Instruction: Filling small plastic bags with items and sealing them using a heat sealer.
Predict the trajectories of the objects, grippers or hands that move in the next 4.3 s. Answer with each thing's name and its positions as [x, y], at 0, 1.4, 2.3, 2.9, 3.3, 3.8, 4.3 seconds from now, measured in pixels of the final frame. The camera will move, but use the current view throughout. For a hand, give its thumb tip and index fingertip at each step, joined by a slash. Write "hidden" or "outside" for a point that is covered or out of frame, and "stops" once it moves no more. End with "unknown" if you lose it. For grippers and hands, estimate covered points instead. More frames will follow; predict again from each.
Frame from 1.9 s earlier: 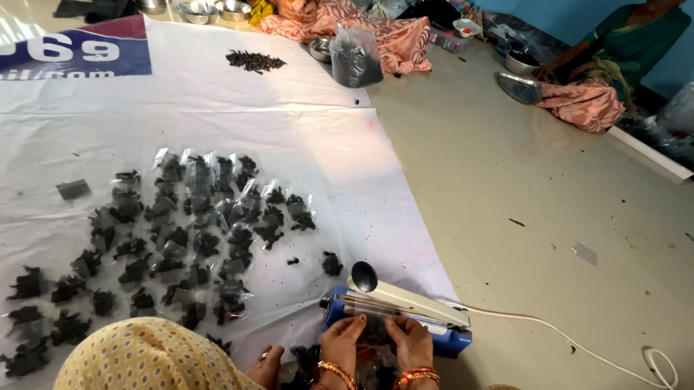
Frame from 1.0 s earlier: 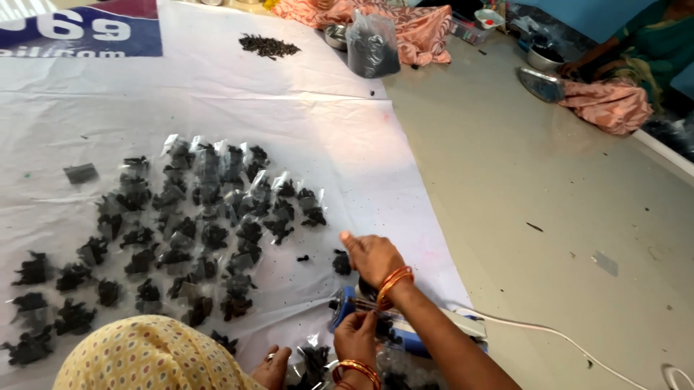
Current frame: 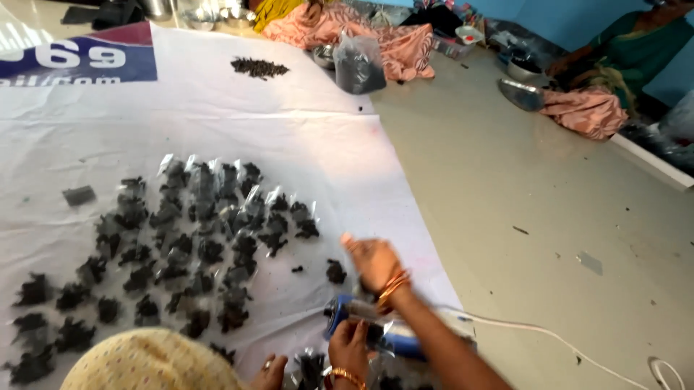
blue heat sealer with cream lever: [399, 328] [370, 270] [360, 277] [353, 347] stops
small clear bag of black pieces: [308, 227] [308, 227] [317, 226] [322, 262] [335, 308] [344, 323] [371, 323]
left hand: [289, 365]/[294, 349] [297, 215]/[289, 214] [309, 223]/[302, 222] [310, 248]/[307, 246] [329, 294]/[330, 283] [341, 302]/[346, 296] [364, 313]/[362, 312]
right hand: [343, 241]/[359, 266] [379, 247]/[381, 263] [361, 256]/[367, 267] [334, 270]/[343, 240] [338, 312]/[344, 296] [353, 315]/[354, 312] [385, 319]/[387, 316]

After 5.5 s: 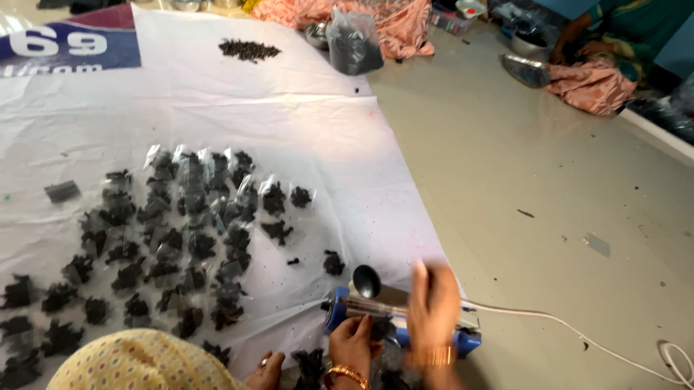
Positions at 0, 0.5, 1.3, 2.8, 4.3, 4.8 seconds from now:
small clear bag of black pieces: [381, 327] [377, 332] [375, 334] outside hidden hidden
left hand: [367, 316]/[372, 322] [368, 317]/[372, 323] [366, 316]/[370, 322] [367, 388]/[367, 382] [278, 241]/[272, 242] [277, 223]/[268, 221]
right hand: [412, 266]/[412, 270] [305, 260]/[331, 279] [307, 257]/[328, 278] [372, 384]/[378, 375] unknown

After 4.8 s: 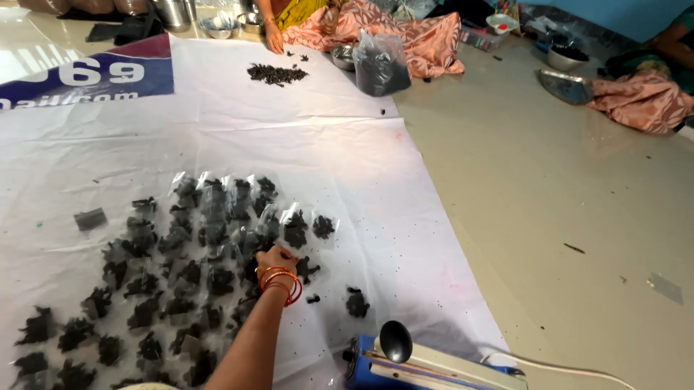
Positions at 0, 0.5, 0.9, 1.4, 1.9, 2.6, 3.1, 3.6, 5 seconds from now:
small clear bag of black pieces: [305, 268] [303, 323] outside [297, 344] [275, 318] hidden hidden hidden hidden
handful of loose black pieces: hidden hidden outside [311, 339] [314, 337] [315, 329] [315, 329] [315, 329] [296, 343]
left hand: [296, 259]/[287, 257] [308, 296]/[306, 287] [299, 357]/[301, 349] [289, 323]/[282, 330] [278, 303]/[271, 305] [255, 279]/[251, 278] [257, 281]/[252, 280] [254, 282]/[251, 281] [254, 286]/[253, 283]

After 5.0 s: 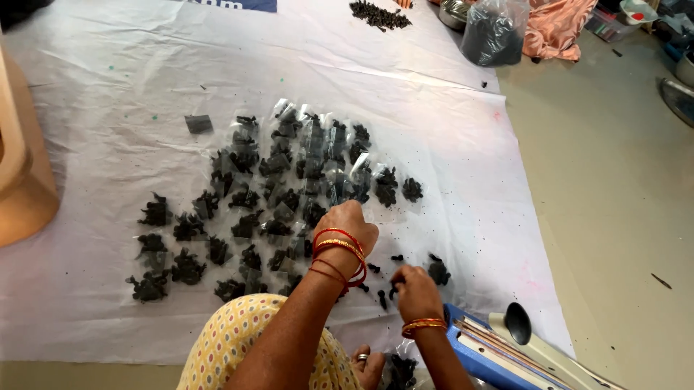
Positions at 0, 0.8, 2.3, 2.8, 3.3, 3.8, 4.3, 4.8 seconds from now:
right hand: [397, 284]/[396, 281] [422, 273]/[413, 270] [410, 258]/[406, 251] [448, 262]/[444, 253] [428, 261]/[439, 258] [425, 268]/[437, 265] [430, 273]/[433, 269] [422, 246]/[427, 236]

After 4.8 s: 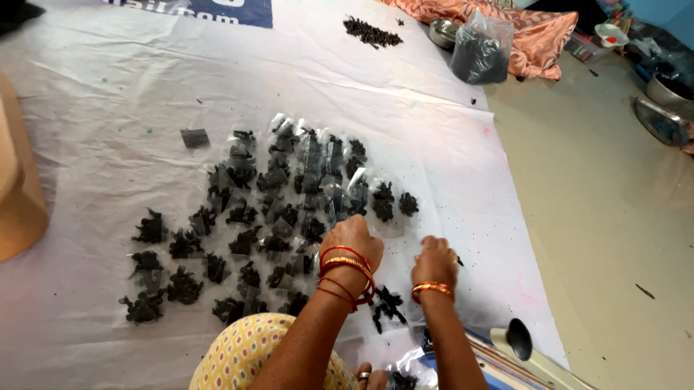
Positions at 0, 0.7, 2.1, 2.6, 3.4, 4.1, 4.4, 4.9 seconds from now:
small clear bag of black pieces: hidden [384, 258] [389, 305] [394, 298] [388, 295] stops
handful of loose black pieces: [387, 307] hidden [401, 324] [407, 315] [398, 303] [399, 292] [399, 287] [391, 294]
left hand: [368, 241]/[361, 238] [386, 247]/[384, 246] [401, 294]/[396, 288] [379, 289]/[383, 287] [377, 288]/[376, 283] [378, 288]/[375, 282] [377, 287]/[373, 281] [374, 278]/[370, 276]
right hand: [418, 257]/[422, 247] [377, 317]/[375, 302] [385, 302]/[390, 310] [398, 291]/[393, 289] [392, 286]/[391, 290] [388, 297]/[391, 289] [391, 296]/[390, 286] [382, 302]/[391, 290]

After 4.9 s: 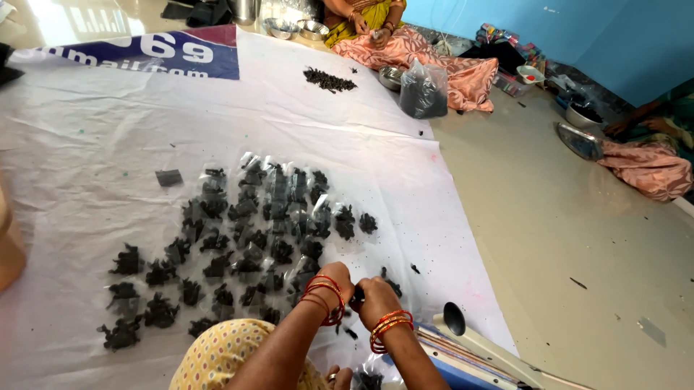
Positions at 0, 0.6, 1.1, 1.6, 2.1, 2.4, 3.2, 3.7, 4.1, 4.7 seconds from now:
blue heat sealer with cream lever: [473, 356] [473, 356] [473, 356] [473, 356] [473, 356] [473, 356] [473, 356] [473, 356] [473, 356] [457, 357]
small clear bag of black pieces: [355, 298] [343, 300] [363, 316] [436, 357] outside outside [428, 375] [427, 361] [426, 364] [432, 365]
left hand: [346, 286]/[343, 285] [339, 271]/[340, 271] [360, 289]/[358, 293] [429, 366]/[432, 361] [441, 386]/[446, 380] [444, 386]/[445, 380] [426, 363]/[426, 368] [419, 350]/[417, 353] [420, 348]/[421, 352] [428, 348]/[425, 361]
right hand: [352, 303]/[360, 292] [365, 312]/[368, 309] [367, 315]/[383, 306] [445, 357]/[459, 345] outside/[457, 388] outside/[453, 382] [441, 382]/[448, 367] [440, 360]/[437, 366] [482, 340]/[484, 343] [392, 280]/[410, 305]

